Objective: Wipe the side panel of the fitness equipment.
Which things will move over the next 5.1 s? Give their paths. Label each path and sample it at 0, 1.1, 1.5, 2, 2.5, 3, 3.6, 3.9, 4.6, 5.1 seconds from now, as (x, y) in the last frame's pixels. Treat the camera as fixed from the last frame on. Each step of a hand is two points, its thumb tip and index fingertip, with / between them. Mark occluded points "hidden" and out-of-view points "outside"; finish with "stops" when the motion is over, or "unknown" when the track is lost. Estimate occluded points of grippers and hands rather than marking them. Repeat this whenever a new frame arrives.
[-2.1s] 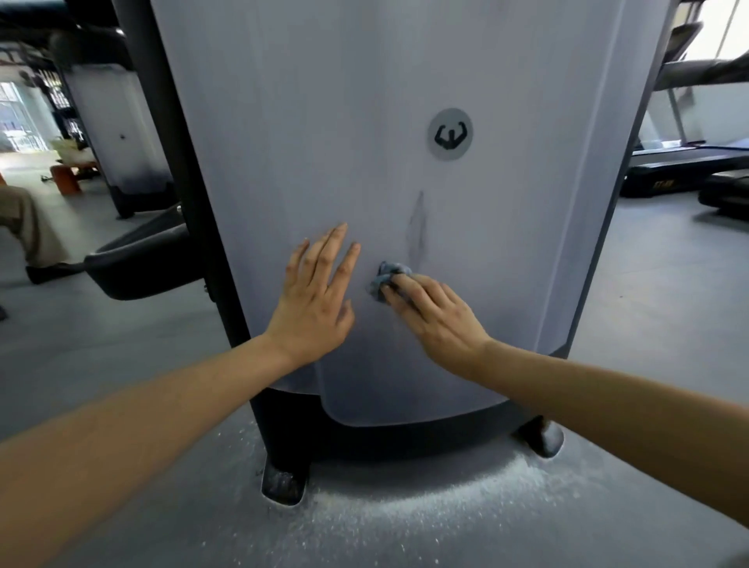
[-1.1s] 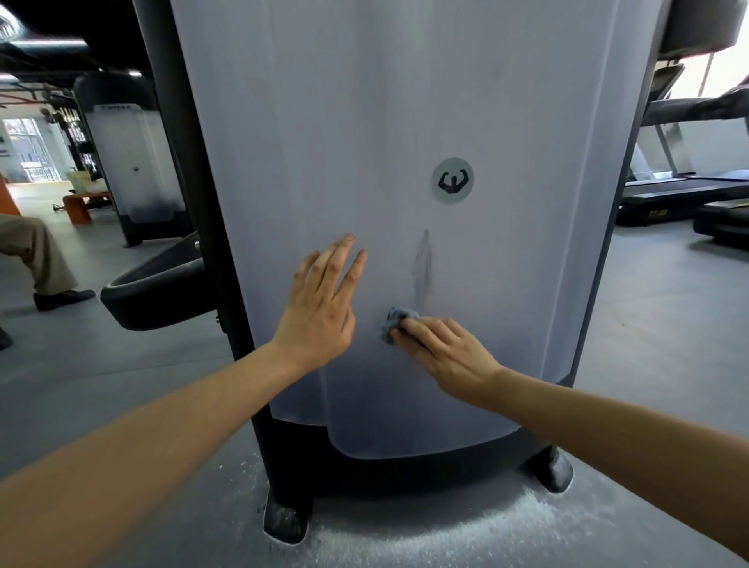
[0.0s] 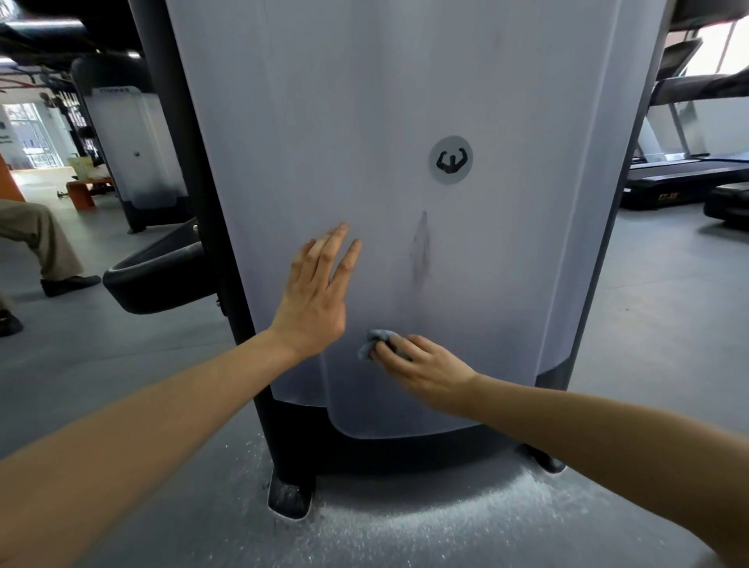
small blue-gray cloth: (378, 344) (405, 216) (404, 172) (404, 169) outside outside outside outside outside outside
left hand: (326, 291)/(349, 237) (352, 235)/(360, 180) (364, 213)/(360, 143) (369, 202)/(360, 116) (373, 66)/outside outside outside outside outside outside
right hand: (404, 365)/(383, 349) (420, 265)/(415, 217) (415, 222)/(414, 164) (423, 216)/(407, 163) outside outside outside outside outside outside

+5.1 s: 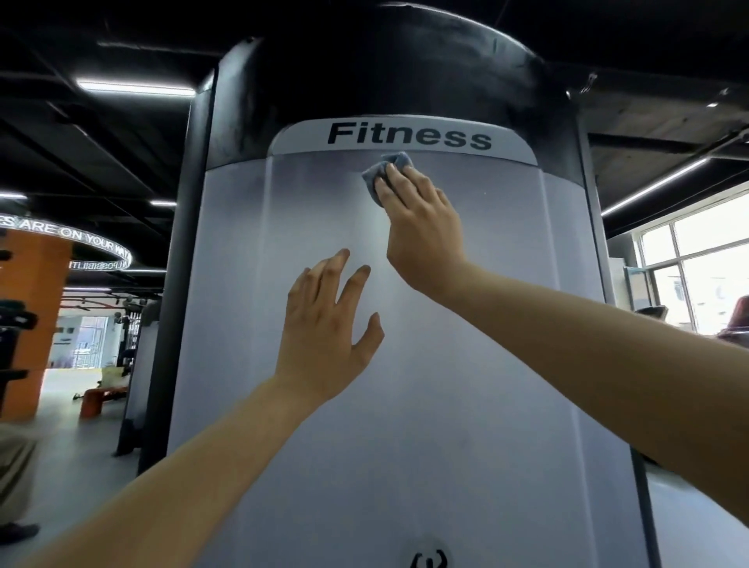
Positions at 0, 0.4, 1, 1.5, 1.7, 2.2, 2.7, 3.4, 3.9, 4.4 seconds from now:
small blue-gray cloth: (386, 177) (394, 161) (393, 198) (399, 324) (398, 285) (397, 467) (404, 475) outside outside outside
left hand: (372, 308)/(357, 265) (371, 327)/(360, 278) (371, 337)/(359, 285) (363, 399)/(353, 341) (361, 426)/(351, 365) (344, 561)/(340, 485) outside outside outside outside
right hand: (404, 219)/(387, 180) (418, 201)/(391, 158) (427, 231)/(391, 196) (432, 368)/(400, 331) (438, 323)/(397, 286) (452, 525)/(403, 478) (442, 543)/(410, 483) outside outside outside

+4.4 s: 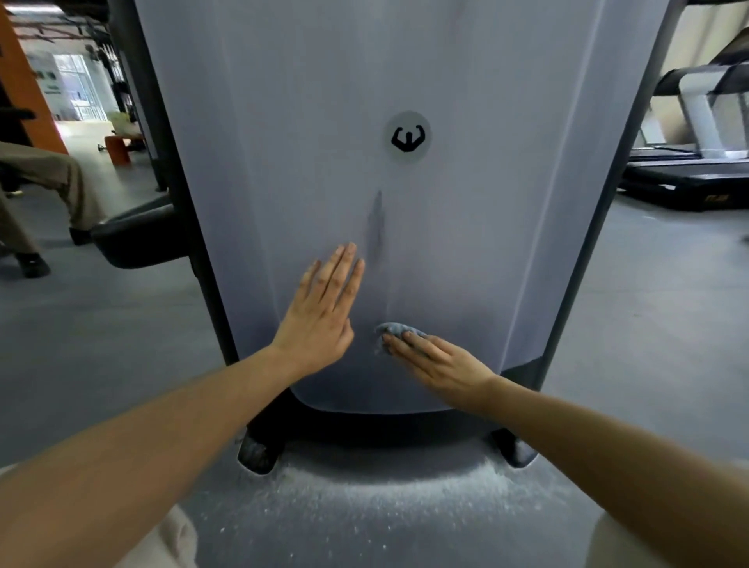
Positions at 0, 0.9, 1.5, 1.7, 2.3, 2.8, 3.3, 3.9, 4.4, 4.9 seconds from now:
small blue-gray cloth: (398, 337) (385, 344) (388, 352) (396, 366) (407, 299) (413, 269) (421, 249) (432, 214) (467, 16) (457, 34)
left hand: (342, 317)/(353, 259) (356, 344)/(371, 293) (351, 325)/(377, 276) (357, 308)/(384, 258) (363, 265)/(374, 215) (378, 257)/(379, 196) (388, 222)/(382, 156) (395, 217)/(392, 140) (407, 172)/(402, 87) (425, 107)/outside
right hand: (425, 362)/(397, 339) (416, 378)/(383, 349) (423, 383)/(392, 356) (430, 400)/(399, 374) (431, 337)/(414, 295) (423, 308)/(422, 258) (424, 292)/(425, 246) (436, 262)/(440, 207) (457, 87)/outside (462, 98)/(470, 14)

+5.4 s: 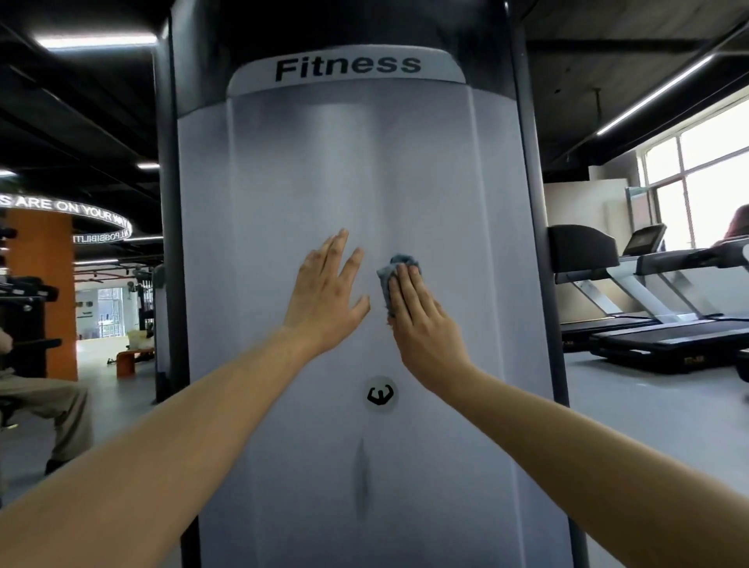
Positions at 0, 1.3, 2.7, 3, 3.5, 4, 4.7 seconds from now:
small blue-gray cloth: (398, 282) (395, 154) (420, 92) (416, 139) (416, 135) (412, 210) (417, 296)
left hand: (368, 292)/(355, 244) (389, 219)/(374, 179) (404, 213)/(388, 176) (404, 226)/(389, 186) (398, 253)/(386, 213) (390, 318)/(377, 272) (393, 391)/(380, 344)
right hand: (402, 315)/(403, 277) (401, 182)/(397, 143) (425, 124)/(420, 79) (426, 178)/(419, 131) (425, 172)/(416, 128) (434, 241)/(416, 203) (443, 322)/(422, 291)

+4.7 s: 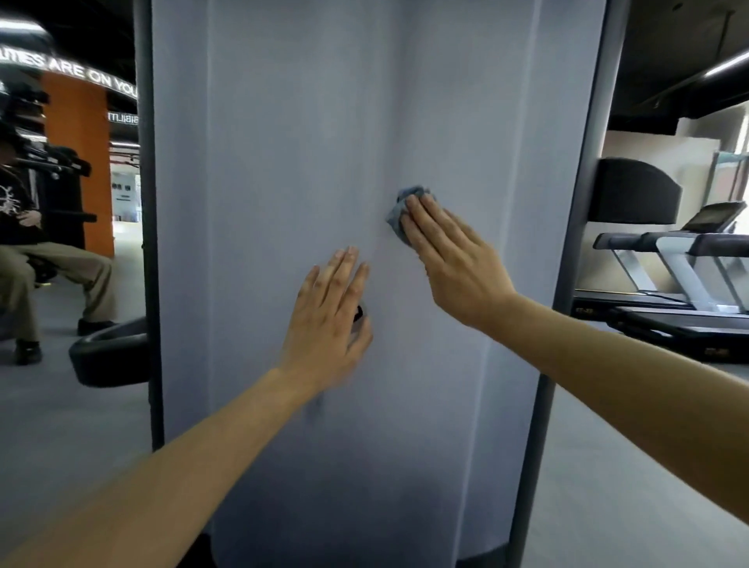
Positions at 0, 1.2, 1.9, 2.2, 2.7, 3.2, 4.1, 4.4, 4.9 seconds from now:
small blue-gray cloth: (411, 213) (399, 429) (374, 511) (383, 482) (370, 521) (377, 547) (408, 440) (408, 440) (413, 427)
left hand: (363, 315)/(357, 261) (355, 402)/(357, 356) (350, 470)/(362, 420) (341, 484)/(361, 435) (350, 496)/(363, 442) (339, 489)/(362, 437) (368, 427)/(376, 380) (374, 419)/(377, 371) (374, 393)/(376, 348)
right hand: (435, 250)/(417, 207) (424, 468)/(400, 430) (412, 555)/(374, 517) (412, 527)/(380, 489) (408, 566)/(374, 529) outside/(379, 549) (422, 501)/(416, 440) (397, 476)/(410, 429) (395, 467)/(415, 421)

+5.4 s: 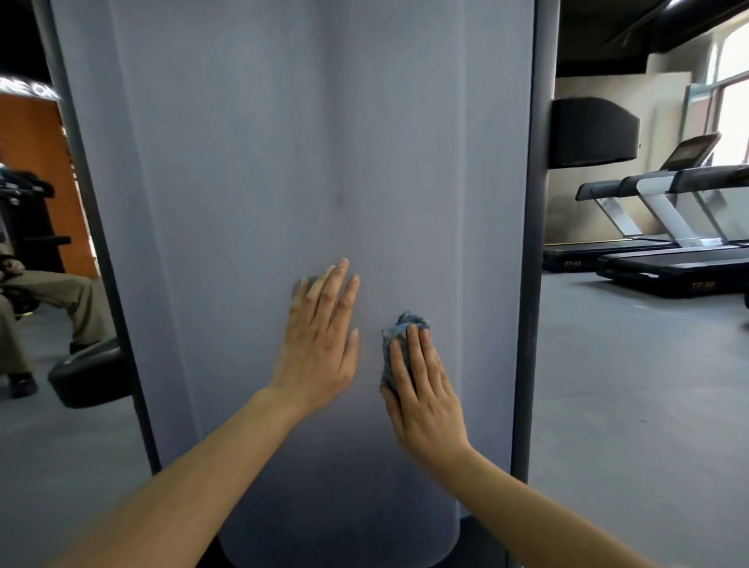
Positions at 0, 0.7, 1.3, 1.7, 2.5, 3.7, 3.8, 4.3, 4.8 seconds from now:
small blue-gray cloth: (404, 344) (402, 97) (398, 2) outside outside outside outside outside outside
left hand: (350, 326)/(347, 274) (359, 188)/(353, 135) (363, 98)/(357, 52) (366, 35)/outside (370, 21)/outside (399, 33)/outside (400, 31)/outside (398, 50)/outside (405, 58)/outside
right hand: (389, 384)/(401, 340) (385, 138)/(403, 80) (382, 40)/outside outside outside outside outside outside outside

